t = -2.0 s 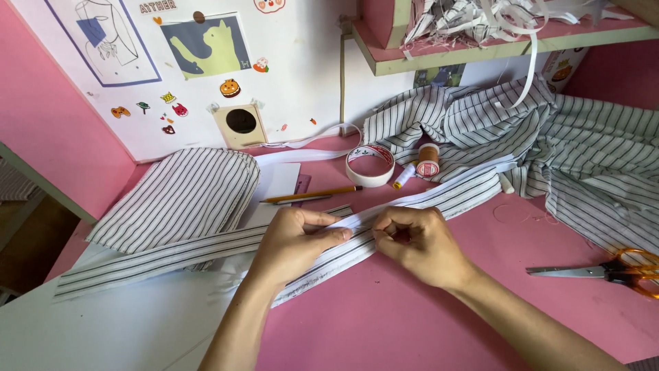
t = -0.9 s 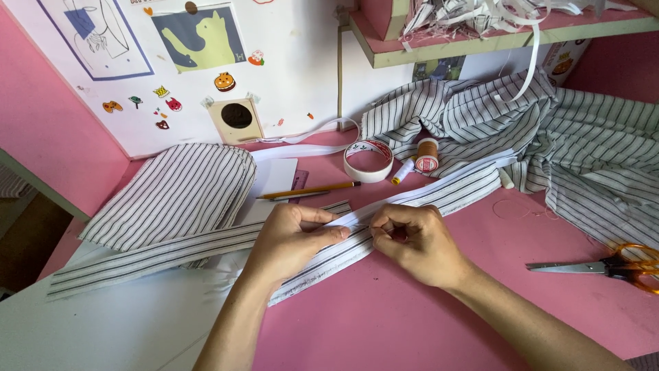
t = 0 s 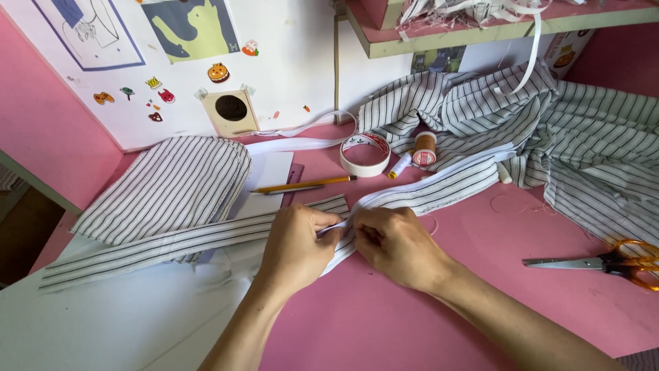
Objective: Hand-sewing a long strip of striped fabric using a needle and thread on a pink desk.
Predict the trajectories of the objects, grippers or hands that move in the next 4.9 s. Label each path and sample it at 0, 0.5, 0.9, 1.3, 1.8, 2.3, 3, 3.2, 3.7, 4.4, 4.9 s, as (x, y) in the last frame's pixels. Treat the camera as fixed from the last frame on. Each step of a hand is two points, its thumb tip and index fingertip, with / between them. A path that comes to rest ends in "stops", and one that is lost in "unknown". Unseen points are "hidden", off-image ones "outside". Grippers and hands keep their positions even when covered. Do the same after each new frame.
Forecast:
striped fabric strip with white zipper: (348, 229) (346, 221) (351, 223) (352, 229) (347, 235) (346, 208) (364, 189) (361, 184) (370, 225) (376, 271) (379, 272)
sewing needle with thread: (352, 227) (352, 214) (357, 210) (352, 218) (346, 220) (351, 210) (369, 210) (361, 203) (390, 189) (374, 220) (375, 256)
left hand: (342, 231)/(348, 222) (335, 215)/(336, 202) (339, 224)/(335, 216) (340, 228)/(339, 222) (345, 225)/(341, 216) (339, 216)/(341, 209) (348, 202)/(356, 208) (336, 192)/(350, 194) (348, 219)/(357, 224) (334, 273)/(355, 280) (341, 256)/(347, 268)
right hand: (354, 236)/(354, 237) (359, 215)/(355, 210) (362, 204)/(356, 205) (356, 212)/(354, 218) (352, 215)/(350, 221) (359, 214)/(356, 212) (363, 209)/(349, 204) (366, 204)/(354, 204) (416, 151)/(408, 161) (380, 216)/(368, 226) (377, 267)/(373, 263)

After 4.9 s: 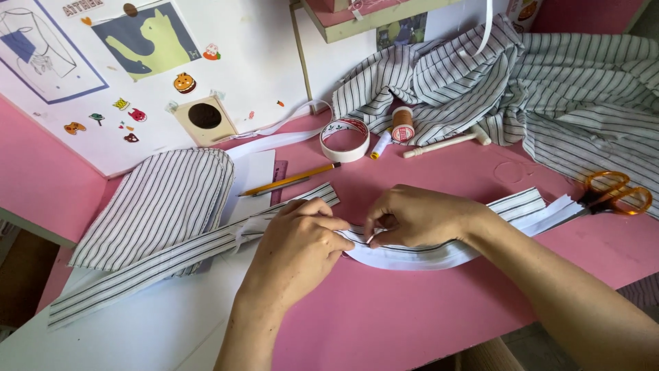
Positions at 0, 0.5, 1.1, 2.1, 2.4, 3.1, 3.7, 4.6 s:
striped fabric strip with white zipper: (375, 254) (376, 251) (371, 252) (375, 244) (384, 240) (381, 246) (375, 251) (371, 254)
sewing needle with thread: (369, 239) (365, 227) (359, 249) (398, 145) (390, 144) (391, 259) (381, 269) (374, 267)
left hand: (336, 244)/(344, 255) (340, 244)/(346, 254) (338, 242)/(347, 254) (347, 259)/(354, 257) (370, 240)/(372, 234) (346, 247)/(358, 247) (348, 270)/(356, 248) (351, 270)/(357, 251)
right hand: (372, 249)/(368, 246) (369, 238)/(373, 237) (361, 258)/(356, 251) (404, 143)/(407, 139) (399, 152)/(395, 142) (401, 268)/(398, 269) (388, 275)/(389, 278) (384, 270)/(384, 274)

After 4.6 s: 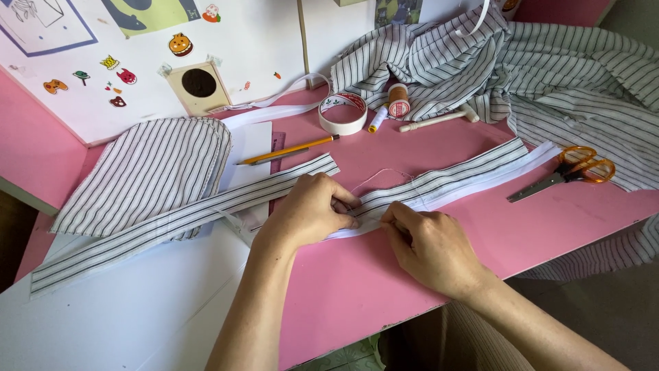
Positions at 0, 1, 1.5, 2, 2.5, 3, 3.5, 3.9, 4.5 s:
striped fabric strip with white zipper: (377, 211) (376, 211) (373, 212) (379, 217) (393, 204) (397, 204) (399, 207) (399, 205) (398, 200)
sewing needle with thread: (380, 223) (381, 225) (378, 224) (396, 228) (404, 216) (409, 216) (408, 221) (411, 220) (404, 220)
left hand: (358, 226)/(363, 209) (356, 227)/(361, 210) (358, 230)/(362, 211) (370, 243)/(359, 209) (393, 214)/(383, 208) (394, 214)/(385, 197) (397, 220)/(353, 208) (395, 216)/(385, 212) (397, 210)/(349, 207)
right hand: (390, 226)/(390, 229) (392, 227)/(390, 232) (391, 228)/(389, 230) (406, 235)/(397, 232) (415, 222)/(410, 232) (420, 221)/(412, 232) (417, 222)/(411, 237) (422, 225)/(419, 236) (412, 227)/(408, 236)

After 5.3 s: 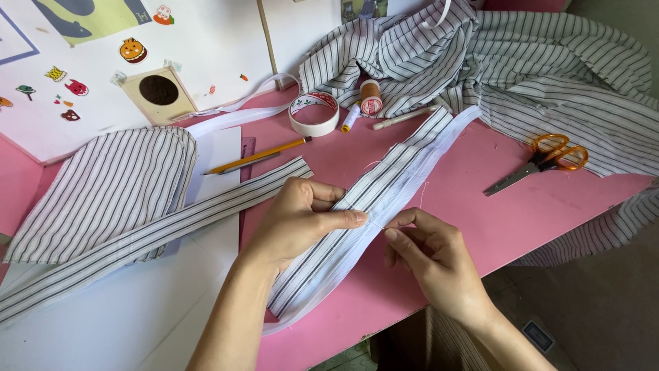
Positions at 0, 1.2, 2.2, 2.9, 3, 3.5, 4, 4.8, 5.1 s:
sewing needle with thread: (382, 229) (382, 230) (381, 227) (383, 224) (381, 228) (377, 227) (401, 219) (383, 216) (381, 215)
left hand: (370, 219)/(315, 216) (370, 220)/(369, 218) (373, 219)/(365, 212) (365, 213)/(354, 209) (367, 213)/(355, 217) (369, 214)/(357, 202) (362, 207)/(330, 226) (330, 168)/(342, 180) (349, 176)/(364, 170)
right hand: (387, 232)/(382, 240) (391, 233)/(385, 244) (388, 230)/(382, 238) (392, 231)/(385, 233) (390, 234)/(380, 235) (386, 235)/(379, 237) (407, 223)/(399, 227) (393, 217)/(385, 214) (390, 221)/(379, 218)

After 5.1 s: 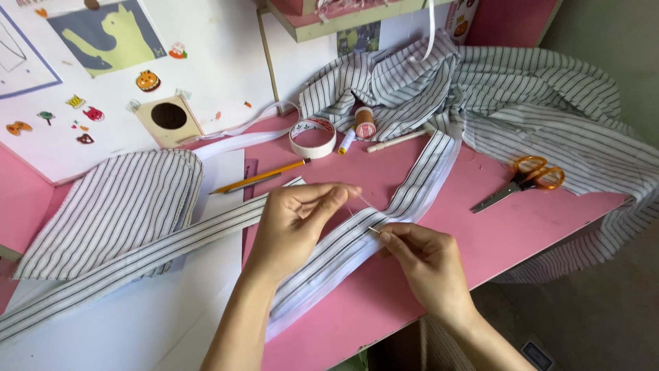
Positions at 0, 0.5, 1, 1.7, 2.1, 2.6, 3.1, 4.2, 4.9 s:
striped fabric strip with white zipper: (360, 235) (357, 220) (382, 227) (362, 236) (362, 234) (365, 241) (355, 234) (407, 283) (407, 283)
sewing needle with thread: (375, 230) (535, 180) (623, 296) (508, 277) (424, 284) (375, 258) (511, 323) outside outside
left hand: (345, 194)/(358, 188) (339, 208)/(346, 220) (363, 265)/(384, 249) (357, 268)/(342, 218) (355, 267)/(342, 213) (354, 270)/(349, 234) (340, 256)/(331, 227) outside outside
right hand: (383, 235)/(373, 232) (544, 176)/(536, 176) (627, 279)/(629, 278) (502, 282)/(496, 268) (429, 288)/(417, 277) (373, 274)/(367, 263) (526, 323)/(532, 348) outside outside

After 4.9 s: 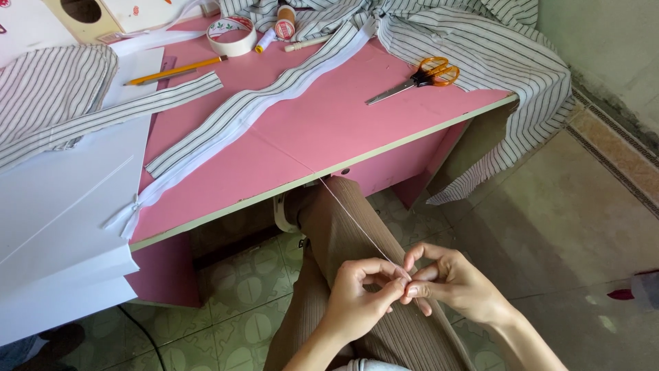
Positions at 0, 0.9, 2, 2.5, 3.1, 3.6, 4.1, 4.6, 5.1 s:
striped fabric strip with white zipper: (243, 113) (243, 113) (243, 113) (263, 159) (262, 154) (236, 100) (203, 70) outside outside
sewing needle with thread: (408, 278) (410, 291) hidden hidden (486, 241) (355, 176) (298, 149) (196, 101) (229, 150)
left hand: (409, 281)/(410, 286) (412, 293)/(413, 287) (317, 218)/(324, 224) (250, 146)/(255, 147) (255, 134)/(251, 143) (230, 90)/(222, 100) (172, 103)/(169, 136) (198, 101)/(190, 125) (231, 186)/(246, 176)
right hand: (407, 289)/(407, 277) (415, 306)/(402, 304) unknown

